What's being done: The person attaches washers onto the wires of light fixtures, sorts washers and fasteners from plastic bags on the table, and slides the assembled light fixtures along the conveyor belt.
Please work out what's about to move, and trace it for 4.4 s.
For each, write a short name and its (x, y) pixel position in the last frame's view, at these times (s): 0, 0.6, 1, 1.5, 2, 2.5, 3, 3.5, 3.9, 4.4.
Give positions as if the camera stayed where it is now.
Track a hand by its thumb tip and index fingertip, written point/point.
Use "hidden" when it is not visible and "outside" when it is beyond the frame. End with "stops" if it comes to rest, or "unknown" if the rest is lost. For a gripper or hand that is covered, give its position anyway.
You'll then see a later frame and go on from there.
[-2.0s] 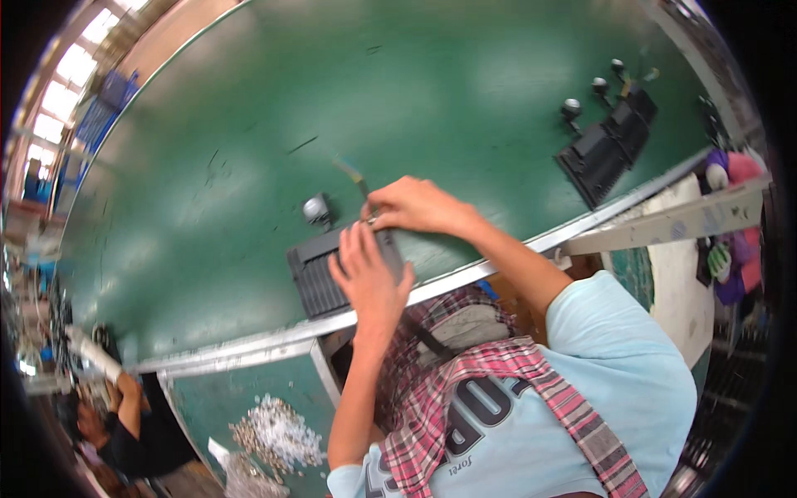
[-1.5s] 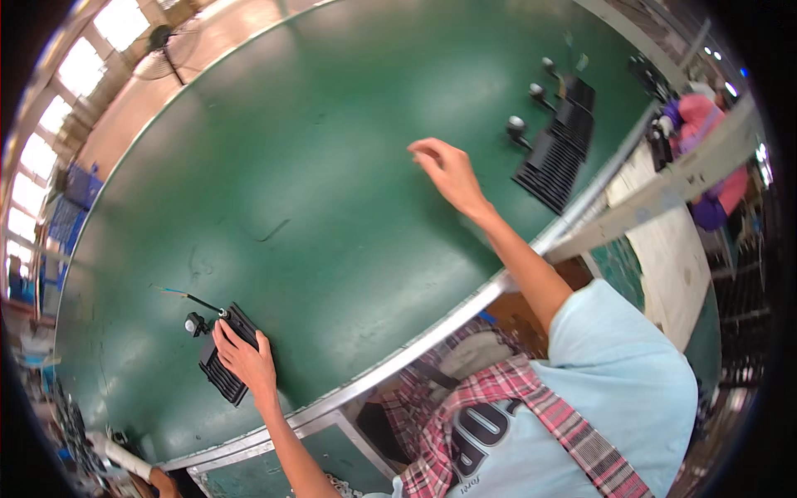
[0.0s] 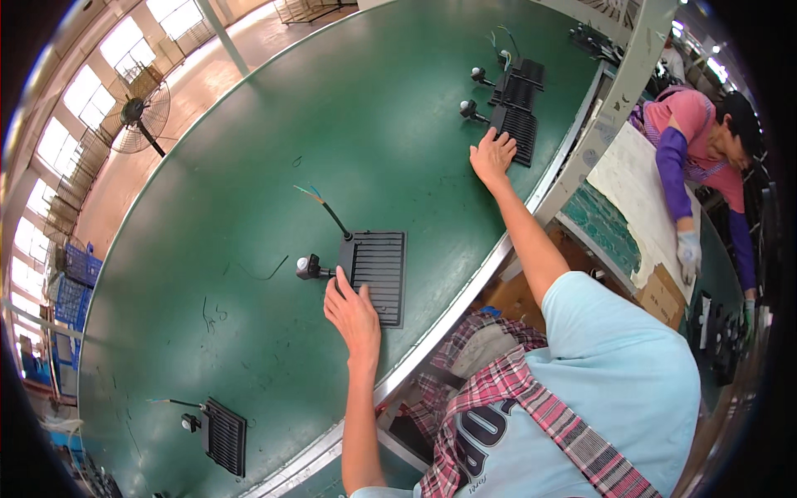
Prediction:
black floodlight fixture with sensor: (372, 278) (359, 332) (341, 360) (338, 374) (330, 379) (325, 382) (327, 376) (325, 388) (324, 396) (321, 393)
black floodlight fixture with sensor: (512, 133) (428, 245) (422, 257) stops
small white plastic washer: hidden hidden hidden hidden hidden (320, 411) (328, 383) hidden hidden hidden
left hand: (363, 291)/(337, 272) (324, 337)/(324, 311) (311, 361)/(304, 342) (291, 349)/(293, 338) (338, 488)/(333, 493) (312, 420)/(308, 414) (325, 388)/(319, 382) (332, 411)/(322, 408) outside (304, 466)/(303, 462)
right hand: (475, 144)/(492, 134) (393, 280)/(403, 272) (306, 303)/(301, 299) (308, 342)/(307, 346) (315, 357)/(316, 358) (325, 374)/(330, 373) (332, 381)/(335, 376) (331, 364)/(315, 365) (321, 362)/(324, 361) (322, 371)/(323, 373)

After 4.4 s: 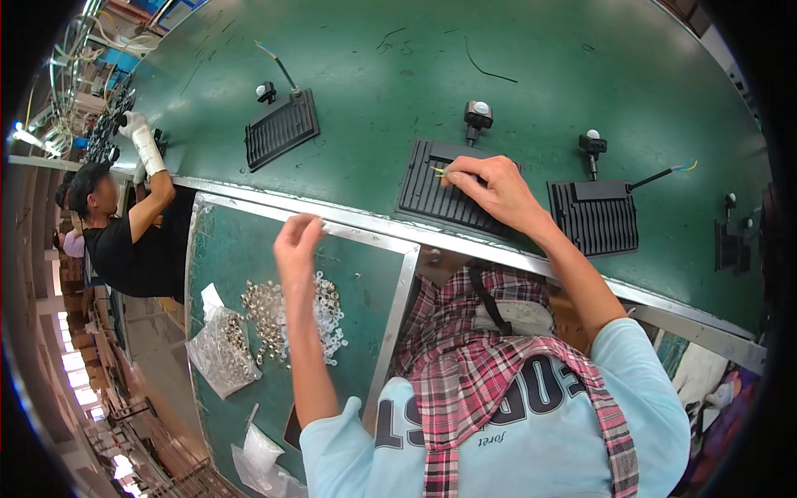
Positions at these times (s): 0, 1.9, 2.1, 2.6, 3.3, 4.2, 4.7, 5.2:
black floodlight fixture with sensor: (456, 188) (460, 183) (467, 184) (343, 118) (333, 118) stops
black floodlight fixture with sensor: (594, 217) (594, 217) (594, 217) (587, 217) (473, 188) (468, 192) (478, 194) (479, 195)
small metal nut: (319, 222) (537, 152) (518, 163) (365, 90) stops
small white plastic washer: hidden hidden hidden hidden hidden hidden (434, 168) (450, 175)
left hand: (317, 220)/(319, 217) (505, 224)/(492, 178) (502, 219)/(495, 174) (362, 127)/(351, 104) (429, 228)/(422, 198) (281, 252)/(282, 250) (425, 167)/(436, 160) (440, 173)/(451, 172)
right hand: (454, 176)/(448, 178) (525, 157)/(522, 152) (512, 173)/(512, 159) (617, 219)/(631, 209) (559, 122)/(542, 116) (474, 155)/(472, 162) (475, 183)/(475, 192) (472, 181)/(469, 187)

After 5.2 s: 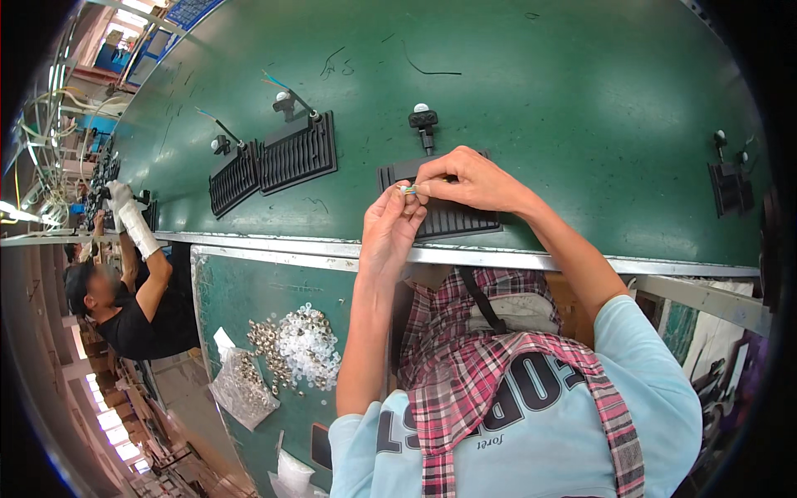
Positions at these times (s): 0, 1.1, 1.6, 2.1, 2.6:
small metal nut: hidden hidden (276, 272) (391, 186) (393, 190)
left hand: (395, 190)/(408, 185) (290, 311)/(285, 306) (280, 274)/(279, 267) (383, 188)/(390, 176) (385, 190)/(393, 179)
right hand: (425, 192)/(426, 196) (421, 168)/(419, 167) (417, 181)/(417, 185) (423, 197)/(429, 206) (419, 193)/(425, 203)

